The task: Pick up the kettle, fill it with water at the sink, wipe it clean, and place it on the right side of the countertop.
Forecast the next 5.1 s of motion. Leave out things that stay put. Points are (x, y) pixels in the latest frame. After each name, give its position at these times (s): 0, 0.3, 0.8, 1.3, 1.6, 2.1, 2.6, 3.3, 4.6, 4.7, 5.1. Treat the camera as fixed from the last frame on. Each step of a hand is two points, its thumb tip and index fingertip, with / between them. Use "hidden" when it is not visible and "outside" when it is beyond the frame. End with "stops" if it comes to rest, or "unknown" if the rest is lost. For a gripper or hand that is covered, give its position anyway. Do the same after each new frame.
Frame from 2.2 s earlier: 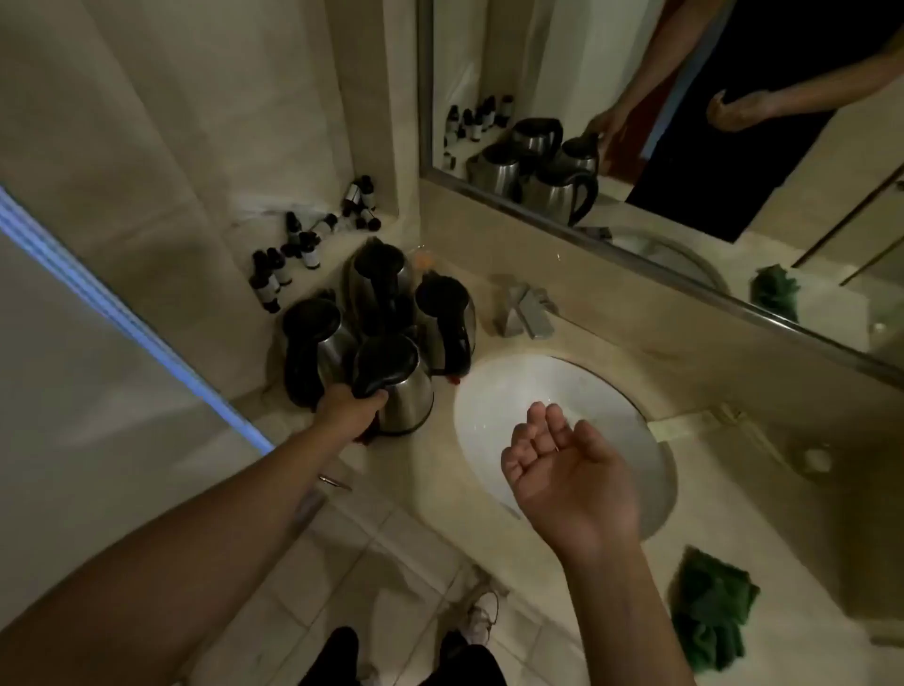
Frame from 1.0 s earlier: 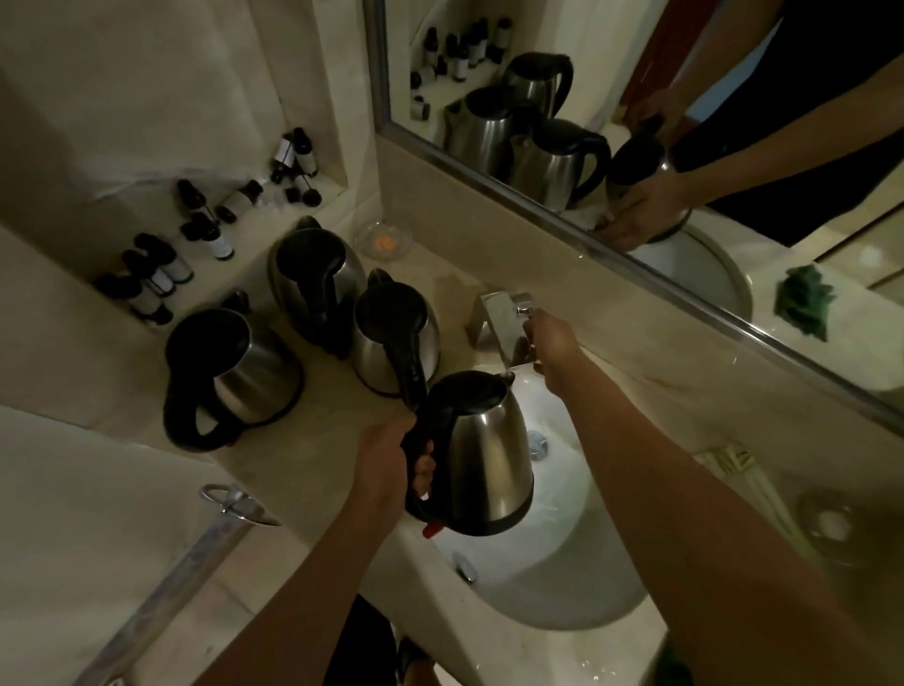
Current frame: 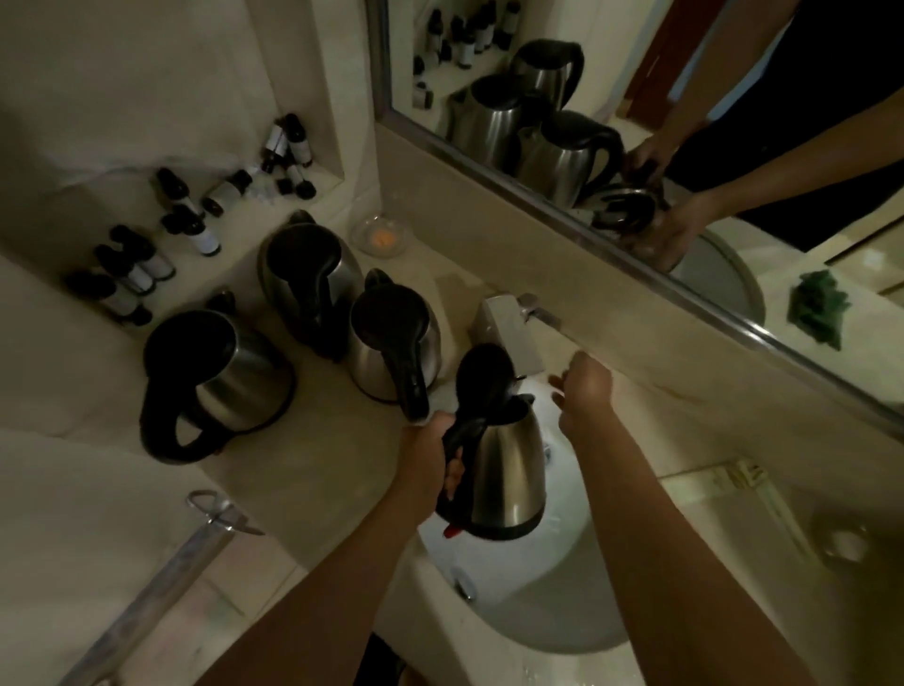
steel kettle with black handle: (497, 464) (515, 444) stops
left hand: (450, 424)/(448, 450) (470, 411)/(467, 438) (478, 407)/(472, 432) (475, 410)/(469, 437) stops
right hand: (569, 365)/(557, 361) (554, 404)/(538, 408) (549, 392)/(546, 384) (548, 398)/(549, 389) (549, 395)/(549, 388) (549, 399)/(550, 390) stops

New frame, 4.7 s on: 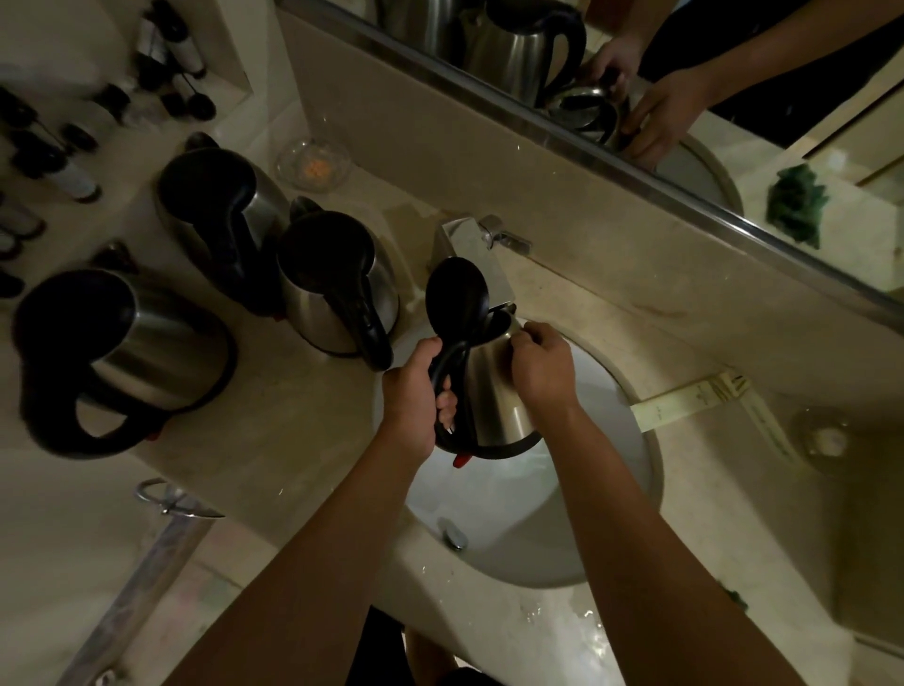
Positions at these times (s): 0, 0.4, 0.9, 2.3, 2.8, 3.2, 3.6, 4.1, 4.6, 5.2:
steel kettle with black handle: (486, 382) (486, 382) (486, 382) (486, 385) (486, 384) (486, 380) (483, 382) (494, 382) (499, 479) (459, 646)
left hand: (445, 345)/(443, 381) (445, 346)/(442, 384) (446, 347)/(443, 384) (448, 356)/(445, 391) (446, 354)/(444, 387) (446, 353)/(437, 383) (445, 351)/(437, 383) (453, 356)/(448, 387) (468, 434)/(469, 476) (426, 654)/outside
right hand: (523, 333)/(522, 325) (522, 336)/(522, 326) (523, 335)/(525, 327) (524, 342)/(517, 336) (529, 354)/(517, 339) (539, 317)/(544, 280) (526, 282)/(536, 238) (517, 284)/(523, 258) (545, 400)/(529, 415) (506, 626)/(550, 600)

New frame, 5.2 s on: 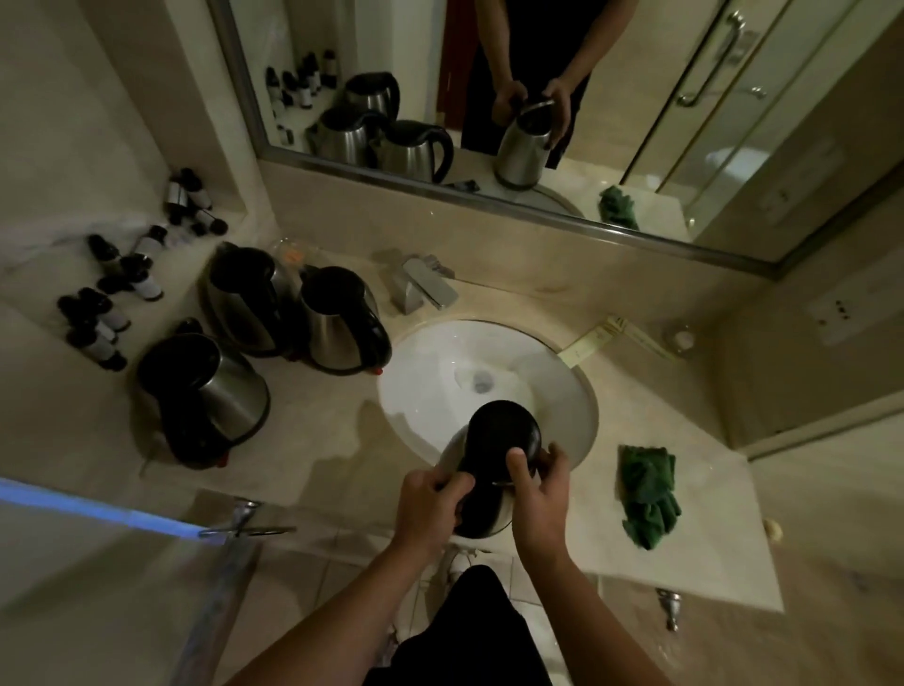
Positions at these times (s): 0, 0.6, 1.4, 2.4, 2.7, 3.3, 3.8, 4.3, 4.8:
steel kettle with black handle: (490, 474) (485, 482) (488, 482) (471, 477) (461, 476) (469, 481) (473, 474) (481, 406) (492, 288)
green cloth: (648, 494) (648, 494) (650, 481) (532, 440) (533, 443) (534, 442) (529, 430) (554, 429) (524, 399)
left hand: (473, 481)/(454, 510) (464, 497)/(448, 534) (459, 501)/(452, 540) (461, 491)/(452, 529) (468, 485)/(460, 528) (458, 489)/(440, 527) (476, 535)/(468, 527) (440, 369)/(448, 427) (479, 292)/(420, 320)
right hand: (513, 451)/(534, 440) (509, 471)/(531, 459) (606, 504)/(629, 501) (483, 462)/(503, 438) (459, 479)/(467, 443) (492, 463)/(500, 438) (504, 465)/(518, 433) (480, 471)/(502, 409) (598, 285)/(592, 228)

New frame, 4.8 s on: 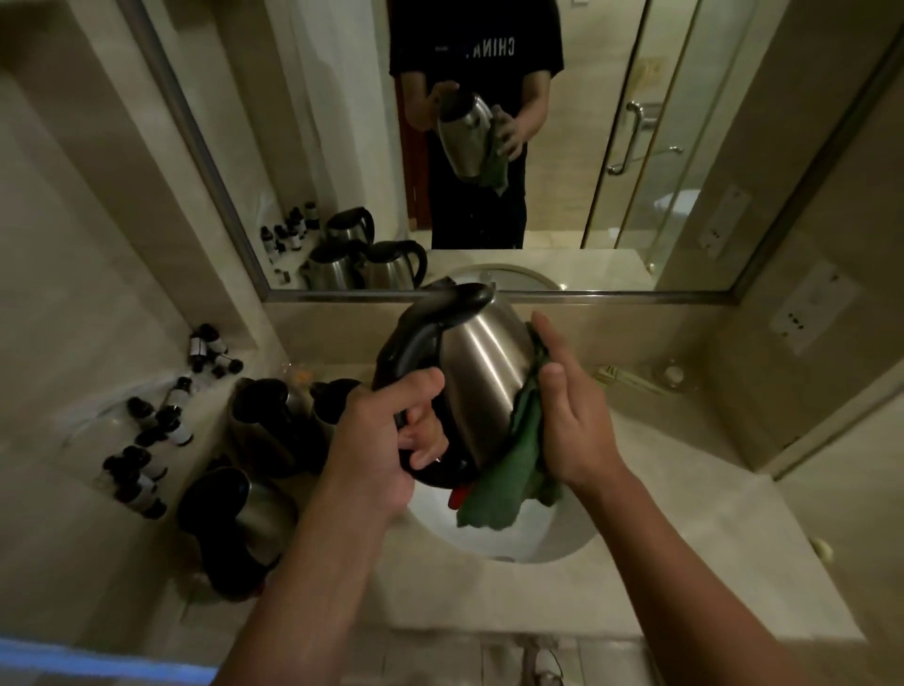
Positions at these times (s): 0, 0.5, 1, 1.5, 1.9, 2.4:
steel kettle with black handle: (463, 382) (494, 414) (475, 412) (441, 397) (424, 393) (427, 409)
green cloth: (514, 467) (561, 500) (585, 413) (469, 424) (495, 372) (471, 360)
left hand: (449, 391)/(410, 421) (449, 353)/(427, 402) (442, 397)/(415, 410) (421, 382)/(400, 384) (429, 393)/(422, 404) (330, 360)/(427, 393)
right hand: (547, 361)/(535, 315) (577, 395)/(542, 403) (502, 427)/(527, 361) (477, 309)/(451, 294) (429, 424)/(416, 366) (377, 413)/(351, 402)

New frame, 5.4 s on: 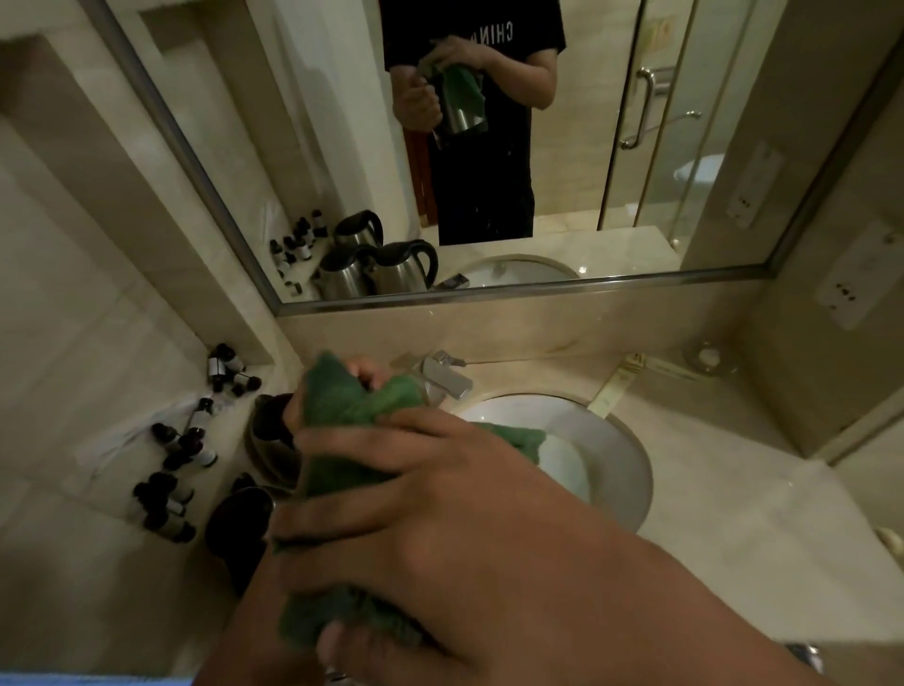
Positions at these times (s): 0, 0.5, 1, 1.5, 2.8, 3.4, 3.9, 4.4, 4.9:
steel kettle with black handle: hidden hidden (457, 366) (476, 280) (532, 275) (527, 350) (545, 369) (640, 437) (708, 442)
green cloth: hidden hidden (566, 438) (630, 279) (574, 434) (579, 281) (623, 373) (712, 398) (778, 422)

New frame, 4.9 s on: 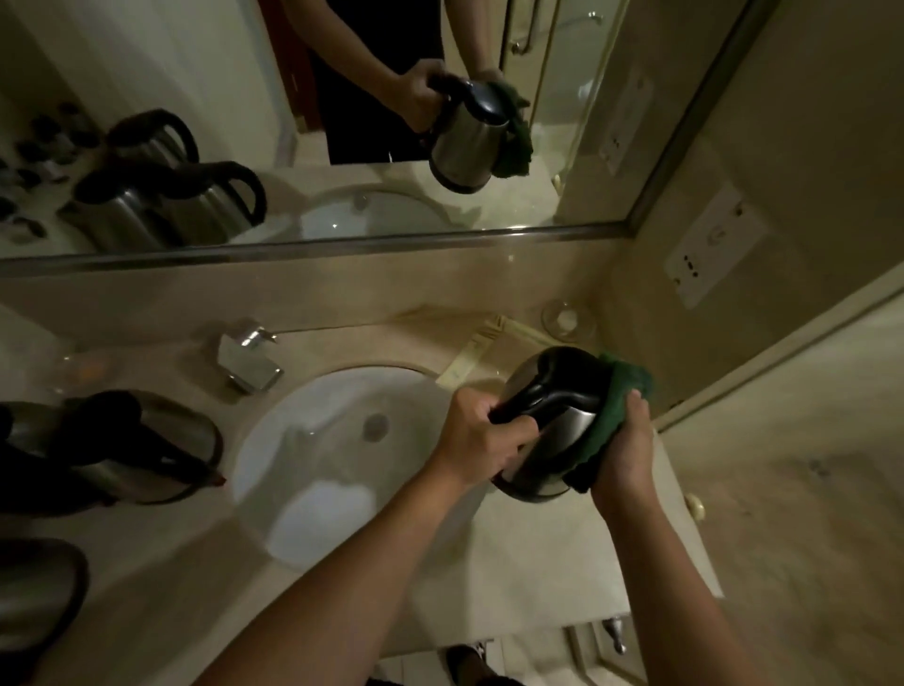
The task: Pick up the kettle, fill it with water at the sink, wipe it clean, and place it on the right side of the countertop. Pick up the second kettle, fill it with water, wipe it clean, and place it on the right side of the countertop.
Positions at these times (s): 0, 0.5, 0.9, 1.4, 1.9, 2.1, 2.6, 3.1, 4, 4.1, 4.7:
steel kettle with black handle: (551, 421) (568, 414) (593, 381) (606, 384) stops
steel kettle with black handle: (141, 446) (141, 446) (141, 446) (141, 446) (141, 446) (141, 446) (170, 443) (206, 477) (303, 491) (312, 493) (321, 448)
green cloth: (607, 414) (613, 403) (643, 369) (647, 409) (587, 453) stops
left hand: (531, 427)/(511, 446) (551, 419)/(536, 437) (593, 402)/(573, 410) (585, 398)/(575, 387) (363, 461)/(372, 446) (230, 466)/(233, 440) (172, 452)/(187, 455) (91, 507)/(93, 552) (210, 483)/(218, 514) (217, 485)/(223, 514) (219, 427)/(234, 460)
right hand: (633, 386)/(600, 377) (616, 381)/(615, 369) (646, 367)/(629, 374) (641, 430)/(629, 418) (456, 456)/(479, 439) (342, 441)/(342, 423) (199, 417)/(186, 386) (265, 347)/(252, 338) (305, 383)/(297, 397) (316, 389)/(299, 399) (324, 348)/(304, 365)

